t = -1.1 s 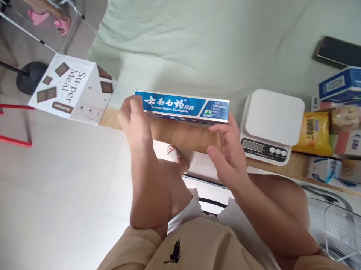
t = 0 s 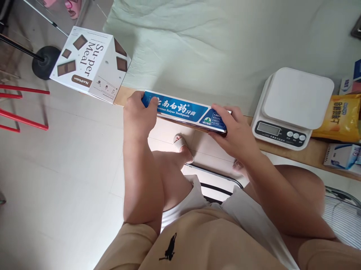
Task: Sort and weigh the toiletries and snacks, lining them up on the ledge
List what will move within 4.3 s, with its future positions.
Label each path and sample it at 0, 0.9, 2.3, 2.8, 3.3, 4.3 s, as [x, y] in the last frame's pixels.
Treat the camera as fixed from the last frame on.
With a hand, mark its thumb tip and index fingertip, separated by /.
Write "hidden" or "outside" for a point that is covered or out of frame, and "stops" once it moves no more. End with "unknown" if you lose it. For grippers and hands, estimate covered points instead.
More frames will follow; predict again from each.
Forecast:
blue Yunnan Baiyao toothpaste box: [184, 113] [199, 102] stops
blue Yunnan Baiyao toothpaste box: outside outside [341, 63] outside [277, 82] [328, 65]
left hand: [157, 99]/[153, 101] outside outside outside [303, 129]/[290, 93] outside/[327, 79]
right hand: [211, 132]/[211, 107] outside outside unknown

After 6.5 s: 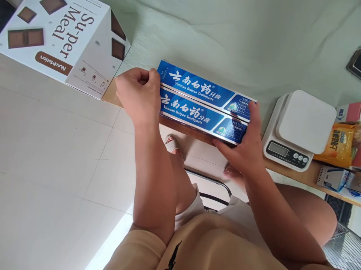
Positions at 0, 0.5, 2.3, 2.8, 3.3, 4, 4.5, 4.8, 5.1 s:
blue Yunnan Baiyao toothpaste box: [204, 90] [199, 89] [194, 84] stops
silver R&O bamboo charcoal toothpaste box: outside outside outside outside outside [346, 115] [347, 115] outside [357, 113]
left hand: [150, 76]/[153, 84] [143, 67]/[140, 85] outside outside [357, 161]/outside [309, 147]/[328, 117] [299, 138]/[316, 118] [329, 147]/[344, 107] [344, 138]/[336, 64]
right hand: [212, 142]/[244, 104] [209, 138]/[230, 110] unknown

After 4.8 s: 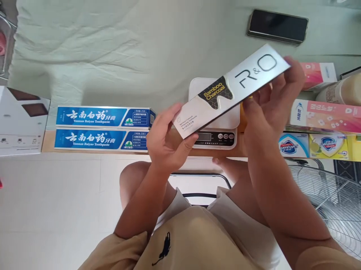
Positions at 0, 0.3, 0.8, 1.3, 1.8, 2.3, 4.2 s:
silver R&O bamboo charcoal toothpaste box: [231, 90] [166, 115] [114, 130] [104, 141] [93, 146] [172, 99] [100, 101]
left hand: [198, 138]/[182, 104] [119, 155]/[89, 101] [12, 153]/[21, 132] unknown
right hand: [243, 104]/[270, 61] [200, 129]/[210, 80] [135, 149]/[142, 122] [128, 156]/[123, 136] [124, 159]/[107, 141] [172, 122]/[172, 97] [97, 93]/[89, 90]

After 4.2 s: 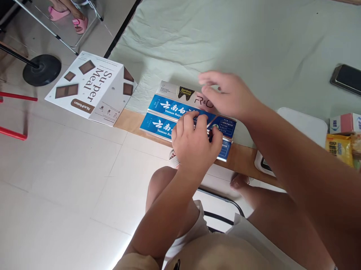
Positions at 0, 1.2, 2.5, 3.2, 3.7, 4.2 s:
pink floral toothpaste box: hidden outside outside [329, 134] stops
left hand: [212, 126]/[207, 121] outside outside [329, 127]/[290, 103] [320, 135]/[289, 108] [318, 140]/[299, 114]
right hand: [206, 90]/[198, 86] outside outside [324, 160]/[356, 144] outside [344, 172]/[357, 162]

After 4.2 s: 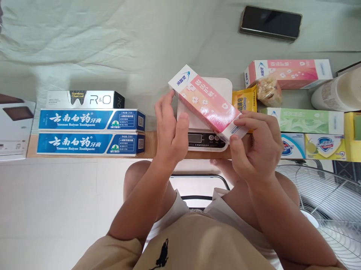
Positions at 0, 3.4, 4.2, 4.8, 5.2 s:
pink floral toothpaste box: [208, 104] [80, 90] stops
white and blue Safeguard soap box: [291, 146] [291, 146] [291, 146] [277, 142] [281, 155]
left hand: [185, 117]/[180, 91] [329, 144]/[302, 128] [314, 145]/[305, 116] [261, 152]/[264, 141] [265, 167]/[270, 149]
right hand: [231, 136]/[232, 124] outside/[345, 123] [335, 128]/[326, 119] [352, 133]/[333, 128] outside/[340, 131]

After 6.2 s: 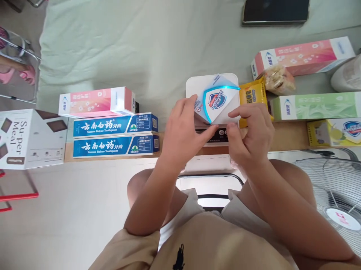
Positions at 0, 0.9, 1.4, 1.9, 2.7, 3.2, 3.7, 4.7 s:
white and blue Safeguard soap box: [217, 99] [181, 96] [153, 94] [145, 99] [145, 94] stops
yellow Safeguard soap box: [338, 133] [338, 133] [338, 133] [338, 133] [338, 133] [351, 123] [341, 141] [215, 101]
left hand: [215, 125]/[201, 98] [178, 125]/[155, 102] [122, 115]/[121, 109] [115, 113]/[119, 110] [321, 156]/[320, 153] [325, 140]/[347, 131] [323, 155]/[336, 149] [209, 127]/[200, 102]
right hand: [232, 123]/[227, 120] [183, 89]/[185, 65] [157, 96]/[147, 82] [145, 98]/[138, 80] outside outside outside [228, 114]/[230, 100]

